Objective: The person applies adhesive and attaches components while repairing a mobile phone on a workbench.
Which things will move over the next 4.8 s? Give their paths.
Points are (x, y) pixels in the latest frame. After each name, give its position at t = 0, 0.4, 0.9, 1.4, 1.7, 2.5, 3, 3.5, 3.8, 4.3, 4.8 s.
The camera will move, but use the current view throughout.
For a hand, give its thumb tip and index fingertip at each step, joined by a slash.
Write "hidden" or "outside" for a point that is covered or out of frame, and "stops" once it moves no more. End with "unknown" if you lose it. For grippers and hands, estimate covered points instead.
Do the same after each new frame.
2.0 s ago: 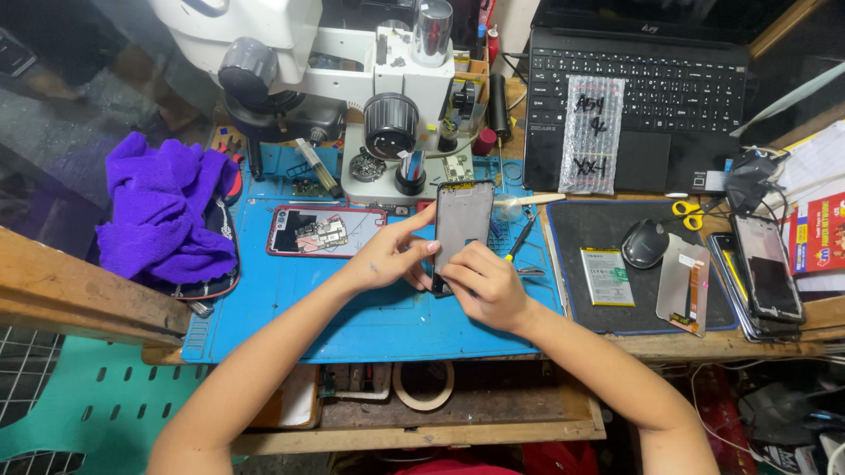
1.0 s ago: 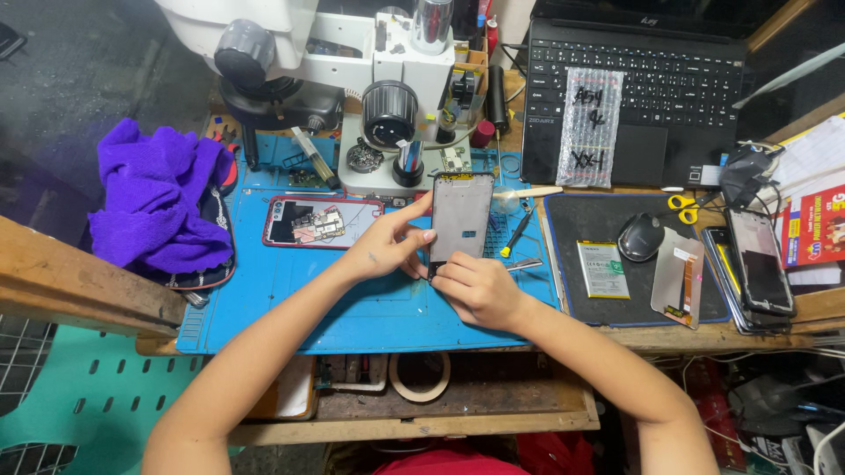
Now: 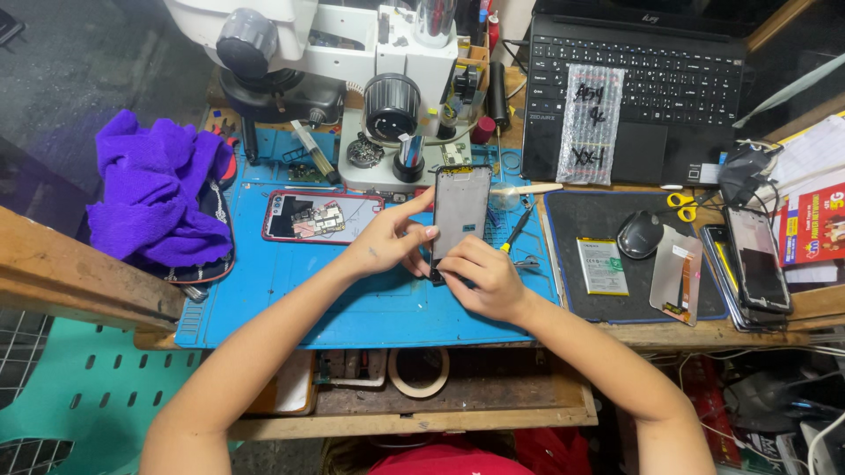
phone frame with grey metal plate: (461, 222) (461, 221) (462, 223) (466, 225) (457, 230) (482, 224) (474, 230) (475, 222) (481, 223) stops
thin metal tweezers: (519, 264) (519, 263) (515, 264) (500, 237) hidden hidden hidden hidden hidden hidden (521, 245)
left hand: (433, 233)/(438, 187) (433, 233)/(438, 188) (432, 235)/(439, 188) (432, 237)/(442, 187) (431, 230)/(443, 186) (450, 276)/(438, 207) (454, 283)/(432, 217) (457, 275)/(434, 218) (453, 275)/(436, 218) stops
right hand: (447, 274)/(444, 266) (447, 273)/(443, 265) (444, 290)/(436, 278) (454, 291)/(444, 288) (484, 221)/(482, 211) (523, 219)/(540, 198) (503, 197)/(502, 188) (449, 227)/(448, 216) stops

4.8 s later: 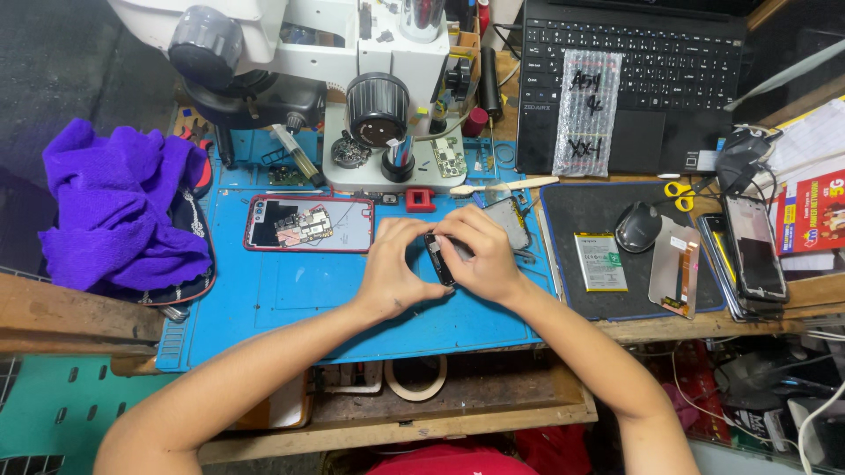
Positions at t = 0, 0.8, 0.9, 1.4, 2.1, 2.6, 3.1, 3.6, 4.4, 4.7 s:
phone frame with grey metal plate: (479, 236) (480, 238) (481, 238) (480, 238) (483, 237) (482, 237) (482, 239) (483, 247) (478, 277) (469, 281)
thin metal tweezers: (520, 253) hidden hidden hidden hidden hidden hidden hidden (489, 241) (488, 255)
left hand: (447, 289)/(432, 229) (443, 286)/(434, 228) (446, 288)/(435, 228) (443, 287)/(433, 229) (449, 291)/(435, 231) (450, 291)/(435, 229) (450, 290)/(435, 228) (434, 294)/(446, 222) (433, 271)/(416, 261) (419, 252)/(410, 250)
right hand: (441, 238)/(439, 228) (440, 243)/(438, 234) (443, 238)/(441, 231) (440, 242)/(437, 234) (441, 244)/(439, 237) (442, 239)/(442, 232) (442, 241)/(440, 234) (494, 224)/(498, 201) (469, 254)/(476, 247) (466, 255)/(476, 251)

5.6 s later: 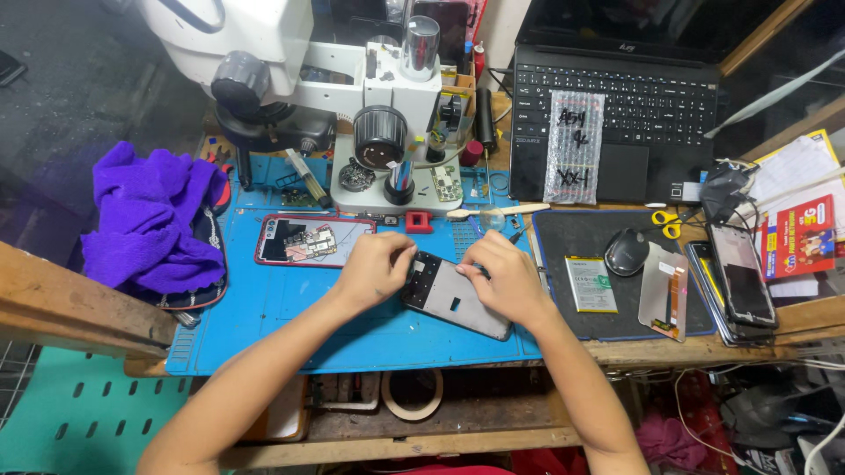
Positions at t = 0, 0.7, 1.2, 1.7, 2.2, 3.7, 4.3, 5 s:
phone frame with grey metal plate: (457, 297) (459, 297) (459, 302) (464, 302) (464, 304) (433, 295) (424, 237) (441, 254)
left hand: (412, 250)/(413, 248) (418, 262)/(412, 259) (412, 273)/(410, 266) (414, 272)/(411, 268) (409, 271)/(410, 264) (428, 263)/(468, 282) (407, 241)/(438, 220) (408, 239)/(433, 267)
right hand: (462, 269)/(470, 265) (461, 269)/(470, 266) (458, 272)/(469, 268) (460, 272)/(473, 272) (461, 272)/(473, 271) (437, 273)/(440, 257) (470, 242)/(476, 232) (409, 291)/(403, 273)

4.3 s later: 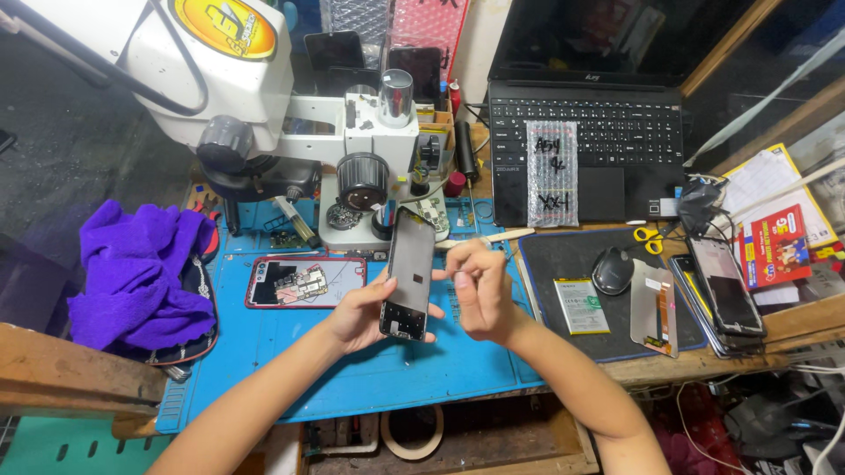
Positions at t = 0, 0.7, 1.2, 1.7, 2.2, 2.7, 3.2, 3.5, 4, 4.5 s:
phone frame with grey metal plate: (409, 273) (427, 289) (425, 291) (426, 292) (425, 295) (426, 295) (427, 294) (429, 296) (432, 302) (432, 305)
left hand: (393, 279)/(423, 256) (396, 275)/(421, 301) (397, 276)/(421, 301) (398, 279)/(419, 303) (398, 277)/(423, 297) (400, 277)/(421, 298) (402, 277)/(420, 298) (404, 279)/(424, 297) (406, 283)/(433, 309) (407, 282)/(428, 300)
right hand: (453, 275)/(458, 266) (398, 328)/(390, 310) (398, 335)/(387, 321) (393, 334)/(383, 321) (391, 332)/(384, 321) (395, 332)/(384, 321) (396, 330)/(384, 319) (401, 340)/(385, 325) (406, 357)/(388, 332) (400, 343)/(388, 324)

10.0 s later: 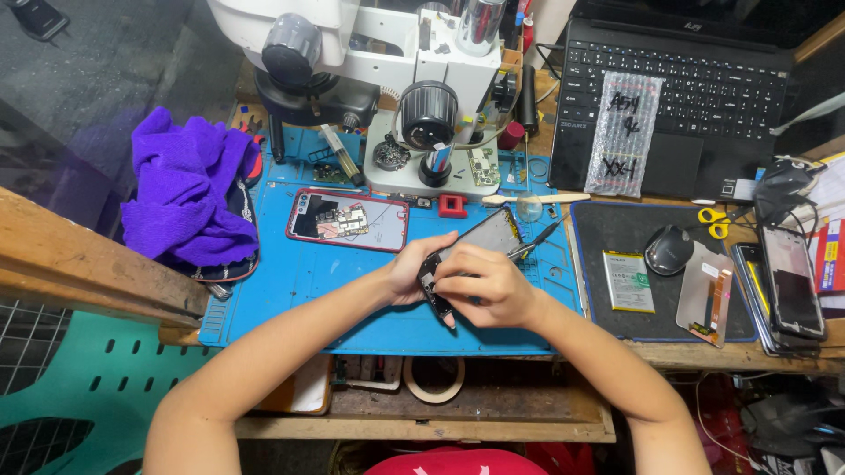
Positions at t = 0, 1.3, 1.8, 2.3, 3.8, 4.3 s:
phone frame with grey metal plate: (474, 260) (475, 262) (476, 262) (481, 288) (474, 284) (475, 285)
thin metal tweezers: (515, 251) (515, 254) (516, 253) hidden (466, 274) (515, 263)
left hand: (451, 231)/(470, 272) (452, 235)/(473, 268) (455, 233)/(473, 271) (472, 250)/(493, 276) (435, 326)/(416, 244) (434, 329)/(410, 242)
right hand: (446, 298)/(439, 289) (450, 299)/(439, 290) (450, 304)/(440, 295) (498, 235)/(506, 198) (456, 277)/(456, 265) (439, 284)/(432, 274)

